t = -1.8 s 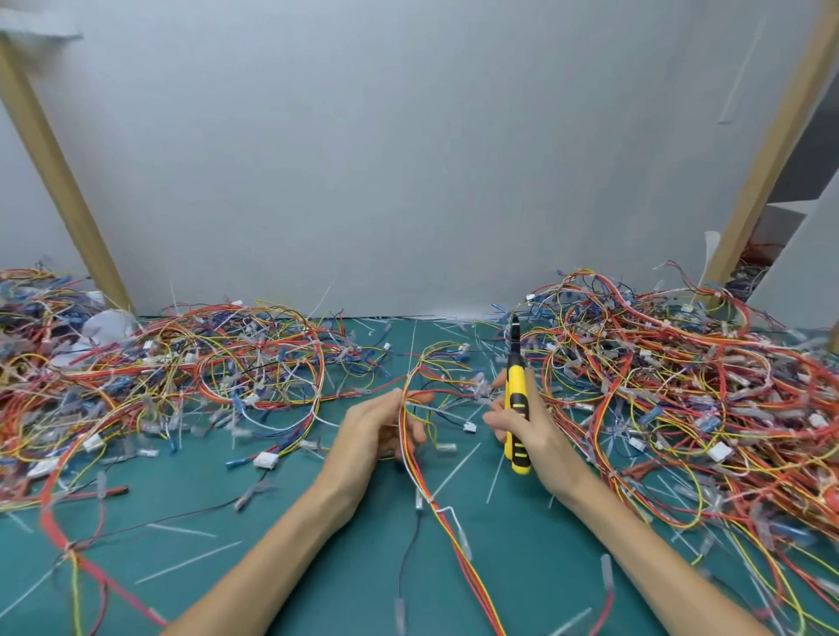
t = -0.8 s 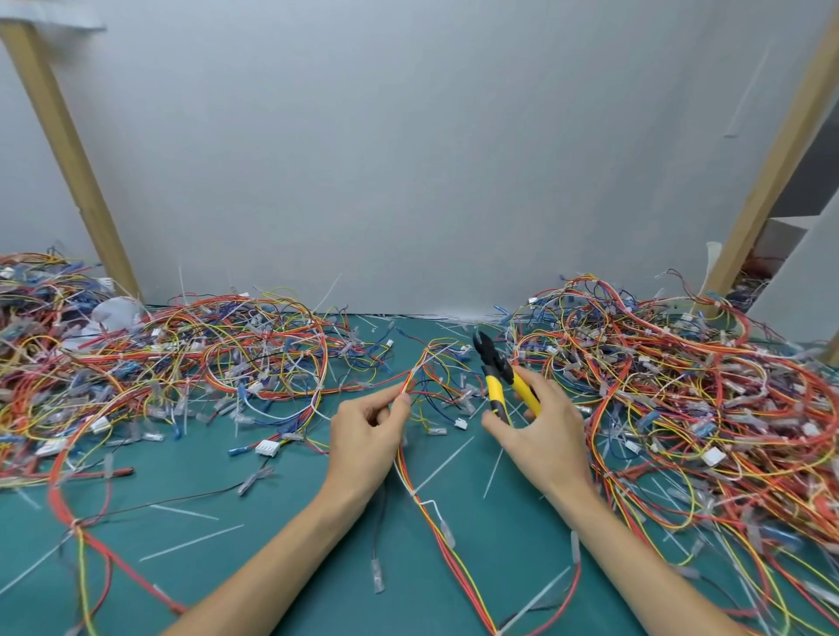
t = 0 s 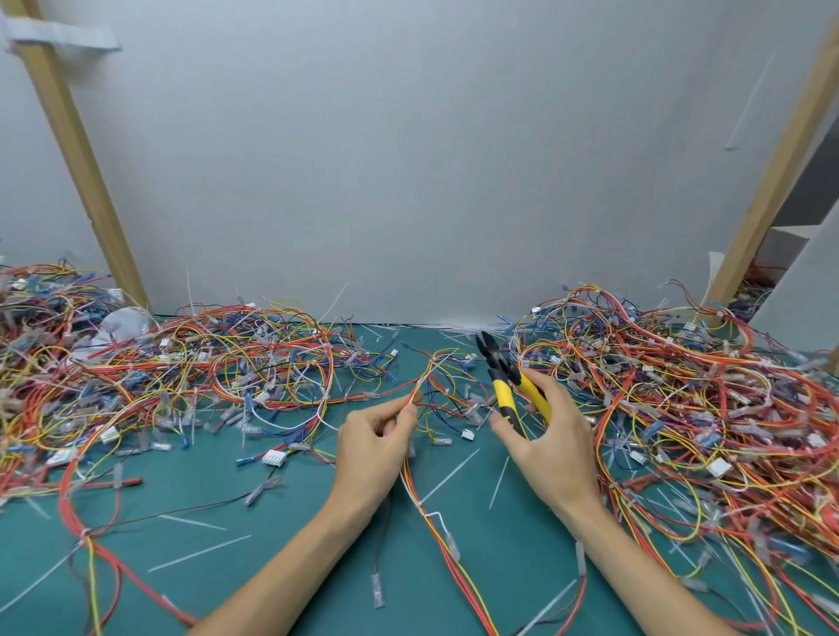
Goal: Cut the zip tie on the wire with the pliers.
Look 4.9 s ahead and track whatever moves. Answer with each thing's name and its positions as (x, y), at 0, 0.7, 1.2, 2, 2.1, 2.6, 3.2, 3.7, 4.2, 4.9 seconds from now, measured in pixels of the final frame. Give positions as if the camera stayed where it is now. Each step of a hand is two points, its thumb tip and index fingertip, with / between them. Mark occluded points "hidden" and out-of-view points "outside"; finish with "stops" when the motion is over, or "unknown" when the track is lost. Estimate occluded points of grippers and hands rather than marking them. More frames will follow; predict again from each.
yellow and black cutting pliers: (506, 378) (490, 387) (467, 411) (465, 416) (465, 415) (465, 412) stops
left hand: (411, 402)/(427, 410) (413, 400)/(428, 414) (412, 403)/(427, 415) (419, 408)/(434, 398) (422, 408)/(436, 399) (425, 412)/(439, 407) stops
right hand: (488, 418)/(514, 372) (483, 429)/(499, 383) (471, 457)/(481, 405) (469, 462)/(477, 406) (469, 463)/(477, 405) (470, 460)/(475, 401) (478, 453)/(476, 405) (479, 451)/(476, 409) (476, 449)/(477, 397) (478, 453)/(476, 410)

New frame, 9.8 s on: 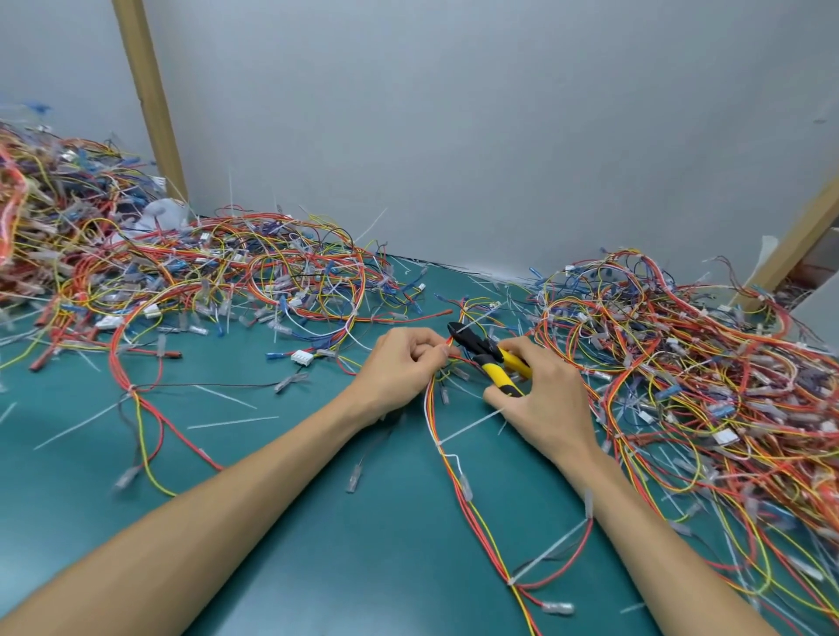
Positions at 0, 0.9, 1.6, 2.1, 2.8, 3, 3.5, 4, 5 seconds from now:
yellow and black cutting pliers: (490, 357) (485, 352) (492, 358) (492, 358) (492, 358) (492, 357) (495, 359) (524, 337) (574, 320)
red, yellow and white wire harness: (430, 409) (430, 405) (429, 410) (428, 410) (429, 411) (428, 409) (429, 407) (425, 406) (416, 396)
left hand: (445, 343)/(457, 353) (441, 338)/(454, 349) (447, 340)/(459, 352) (449, 339)/(461, 351) (447, 340)/(459, 352) (447, 339)/(459, 351) (439, 326)/(461, 348) (434, 344)/(461, 347) (420, 351)/(464, 334)
right hand: (491, 390)/(495, 352) (472, 377)/(492, 339) (483, 360)/(501, 378) (484, 361)/(501, 377) (484, 361)/(500, 376) (485, 361)/(501, 375) (487, 361)/(503, 378) (519, 342)/(525, 356) (579, 326)/(559, 339)

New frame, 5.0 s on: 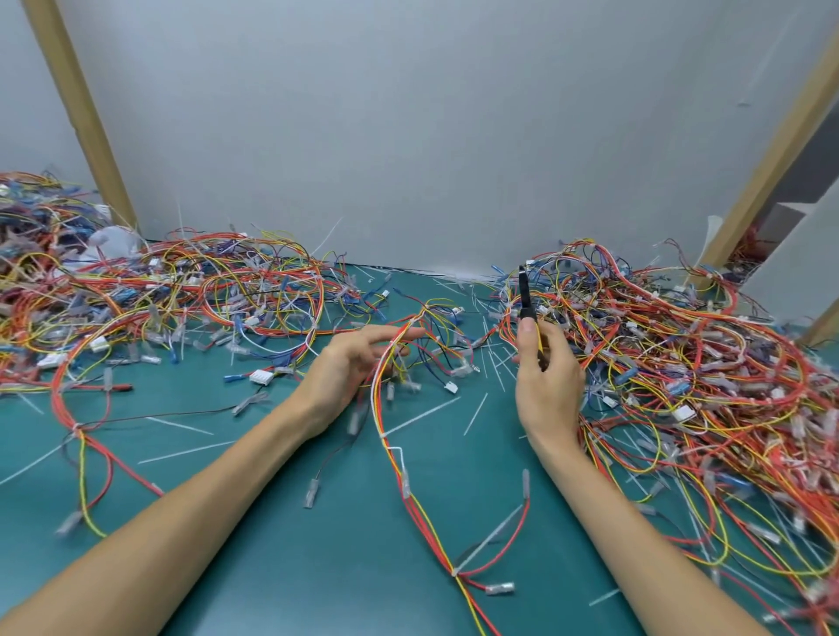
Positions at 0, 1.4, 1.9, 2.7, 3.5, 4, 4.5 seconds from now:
yellow and black cutting pliers: (528, 316) (471, 342) (482, 344) (461, 349) (443, 363) (441, 365) (456, 353)
red, yellow and white wire harness: (378, 407) (382, 401) (415, 435) (403, 427) stops
left hand: (378, 361)/(422, 339) (425, 311)/(428, 305) (441, 364)/(436, 355) (394, 340)/(382, 326) (397, 351)/(381, 346) (397, 357)/(387, 352) (416, 347)/(419, 317)
right hand: (532, 321)/(517, 335) (465, 347)/(477, 346) (475, 345)/(489, 347) (458, 366)/(469, 335) (441, 378)/(451, 345) (441, 383)/(451, 350) (454, 359)/(455, 351)

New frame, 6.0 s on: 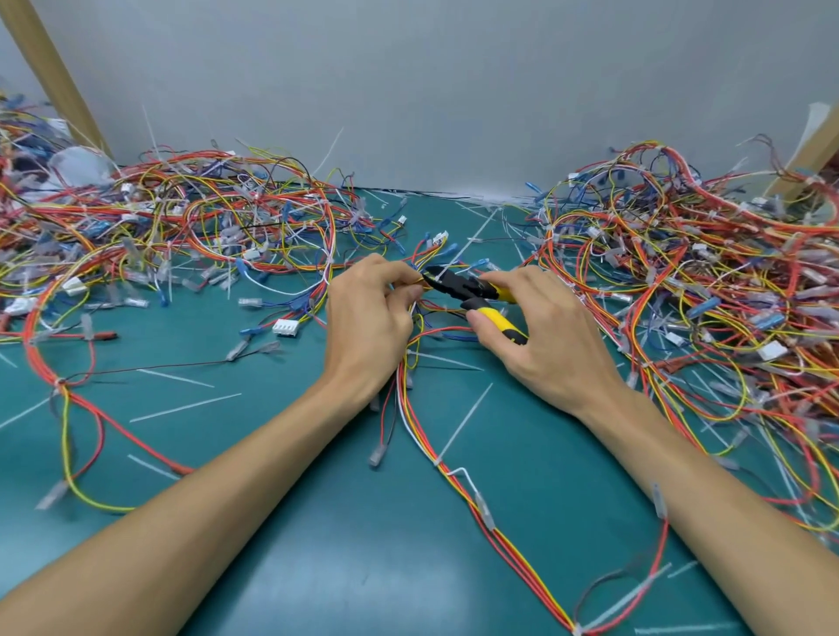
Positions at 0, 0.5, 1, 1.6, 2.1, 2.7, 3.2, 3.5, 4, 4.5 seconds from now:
left hand: (411, 290)/(422, 284) (409, 288)/(420, 282) (413, 288)/(428, 279) (433, 279)/(442, 287) (433, 277)/(442, 279) stops
right hand: (473, 314)/(484, 282) (475, 313)/(482, 280) (472, 310)/(478, 286) (474, 309)/(483, 286) (473, 308)/(486, 300) (475, 303)/(486, 303) (473, 302)/(488, 299) (473, 305)/(482, 290) (472, 306)/(483, 299) (472, 307)/(487, 306)

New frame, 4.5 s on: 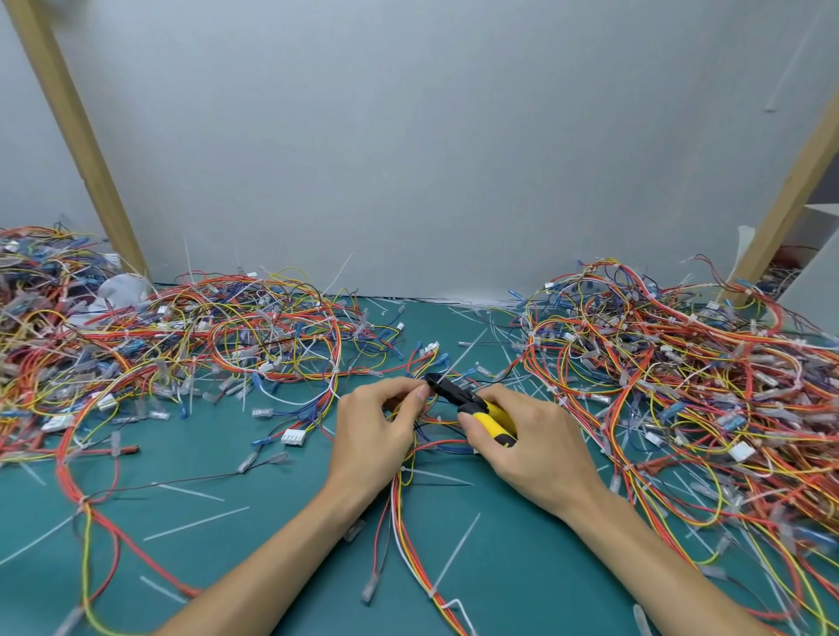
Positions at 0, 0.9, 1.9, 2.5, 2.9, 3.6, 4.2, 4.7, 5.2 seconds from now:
left hand: (423, 387)/(434, 391) (420, 386)/(432, 385) (426, 389)/(436, 397) (444, 393)/(442, 409) (437, 389)/(434, 408) (428, 384)/(429, 397) (422, 386)/(426, 390) (424, 391)/(429, 391) (425, 392)/(430, 395)
right hand: (461, 419)/(476, 415) (462, 430)/(465, 398) (467, 431)/(483, 423) (468, 418)/(485, 410) (472, 418)/(483, 404) (481, 428)/(476, 391) (479, 432)/(475, 397) (472, 430)/(475, 405) (470, 432)/(485, 419)

